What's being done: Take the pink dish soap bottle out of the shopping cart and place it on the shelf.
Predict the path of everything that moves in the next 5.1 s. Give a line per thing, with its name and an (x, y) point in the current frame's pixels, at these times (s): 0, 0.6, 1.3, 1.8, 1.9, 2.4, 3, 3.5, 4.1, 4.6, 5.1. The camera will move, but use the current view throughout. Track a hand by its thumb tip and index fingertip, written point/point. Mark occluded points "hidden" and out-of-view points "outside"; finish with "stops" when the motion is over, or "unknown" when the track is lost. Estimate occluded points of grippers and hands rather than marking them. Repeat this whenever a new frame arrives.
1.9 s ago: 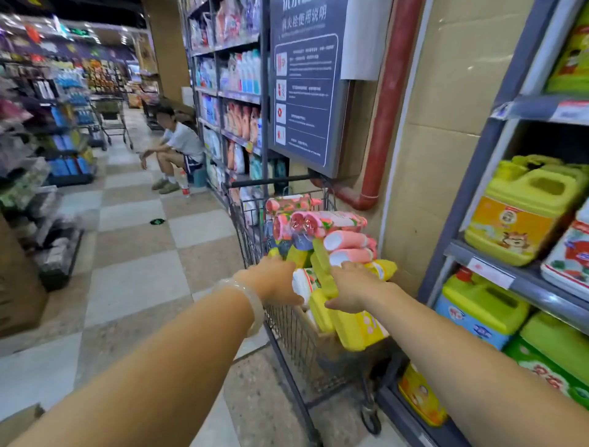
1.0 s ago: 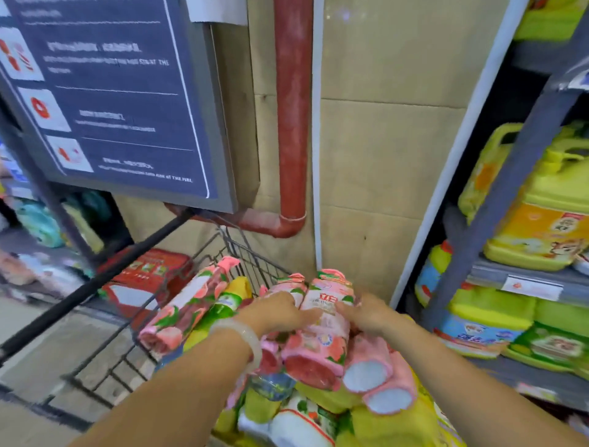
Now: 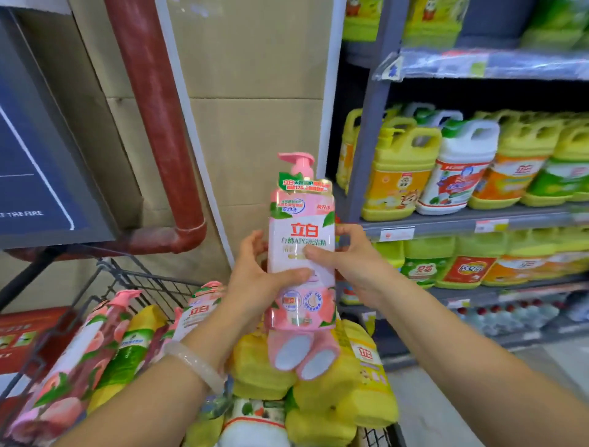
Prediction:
pink dish soap pump bottle: (302, 253) outside outside outside outside outside outside outside outside outside hidden
left hand: (312, 284)/(276, 240) outside outside outside outside outside outside outside outside outside outside
right hand: (302, 249)/(325, 233) outside outside outside outside outside outside outside outside outside outside

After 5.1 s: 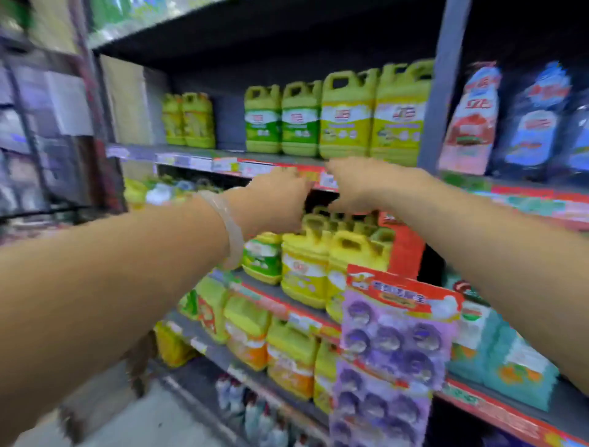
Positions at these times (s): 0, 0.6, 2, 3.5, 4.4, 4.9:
pink dish soap pump bottle: hidden hidden (20, 228) outside outside (173, 241)
left hand: (304, 221)/(307, 185) outside (4, 231)/(8, 229) outside outside (138, 278)/(206, 229)
right hand: (329, 203)/(330, 180) outside (18, 232)/(30, 232) outside outside (154, 252)/(172, 230)

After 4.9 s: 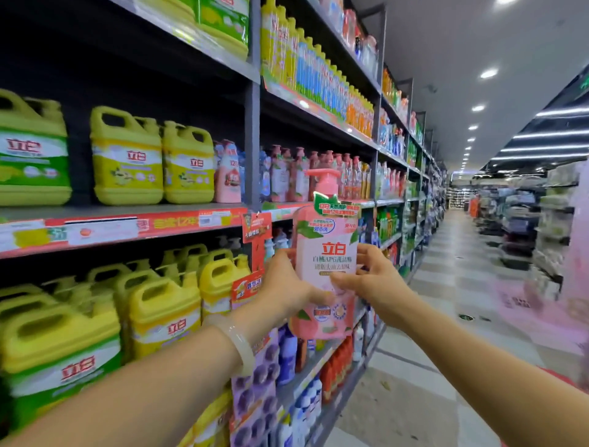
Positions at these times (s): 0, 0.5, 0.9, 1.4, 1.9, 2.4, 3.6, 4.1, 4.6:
pink dish soap pump bottle: (325, 265) (318, 174) (304, 169) (295, 177) (292, 177) (292, 177) hidden hidden hidden
left hand: (338, 300)/(305, 257) (327, 194)/(307, 179) (315, 189)/(300, 177) (301, 192)/(296, 181) (296, 190)/(283, 184) (296, 189)/(283, 184) (247, 430)/(200, 411) unknown
right hand: (332, 276)/(342, 249) (323, 183)/(324, 173) (307, 177)/(307, 170) (297, 184)/(296, 180) (292, 187)/(303, 188) (292, 186)/(304, 187) (240, 374)/(196, 359) unknown

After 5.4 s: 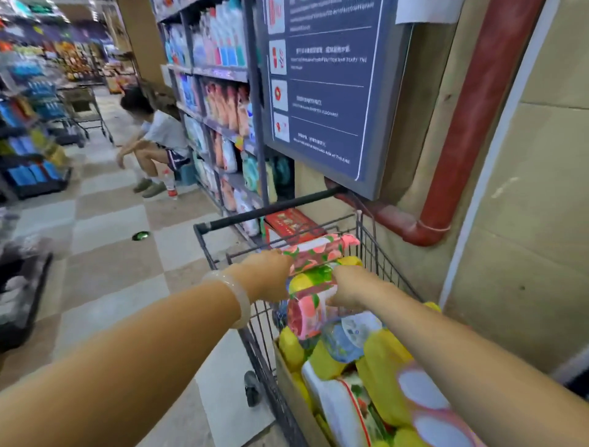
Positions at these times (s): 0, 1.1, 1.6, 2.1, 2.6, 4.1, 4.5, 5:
pink dish soap pump bottle: (318, 251) (315, 252) (433, 256) hidden hidden hidden hidden hidden
left hand: (288, 290)/(288, 265) (310, 250)/(309, 252) (401, 274)/(431, 269) unknown
right hand: (326, 301)/(337, 294) (313, 245)/(320, 252) (424, 272)/(453, 257) unknown

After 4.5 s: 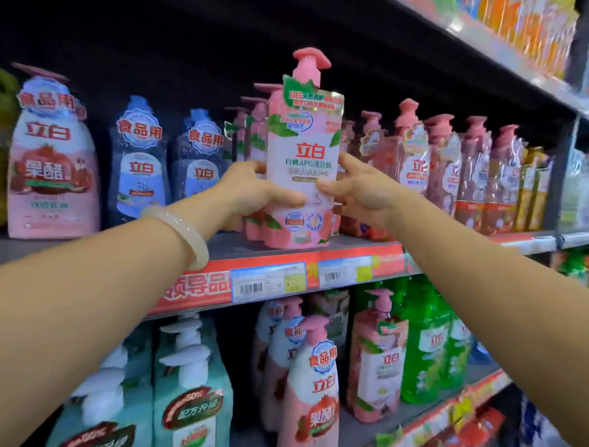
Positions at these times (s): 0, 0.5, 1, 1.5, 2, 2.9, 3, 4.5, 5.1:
pink dish soap pump bottle: (302, 164) (337, 178) (348, 178) (349, 177) (350, 186) stops
left hand: (304, 204)/(289, 177) (347, 206)/(322, 192) (364, 203)/(341, 196) (369, 204)/(334, 197) outside unknown
right hand: (315, 188)/(310, 157) (347, 192)/(339, 202) (354, 189)/(347, 198) (360, 190)/(352, 199) (49, 343)/(61, 288) unknown

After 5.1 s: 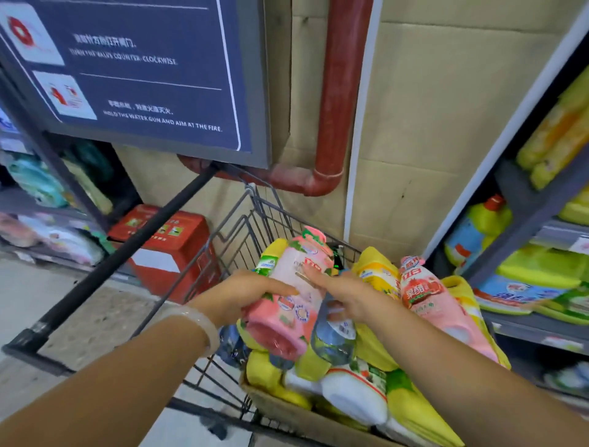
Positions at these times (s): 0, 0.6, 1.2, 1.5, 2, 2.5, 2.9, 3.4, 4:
pink dish soap pump bottle: (290, 295) outside hidden hidden hidden hidden hidden hidden hidden
left hand: (294, 300)/(286, 295) outside unknown
right hand: (299, 268)/(309, 283) outside unknown

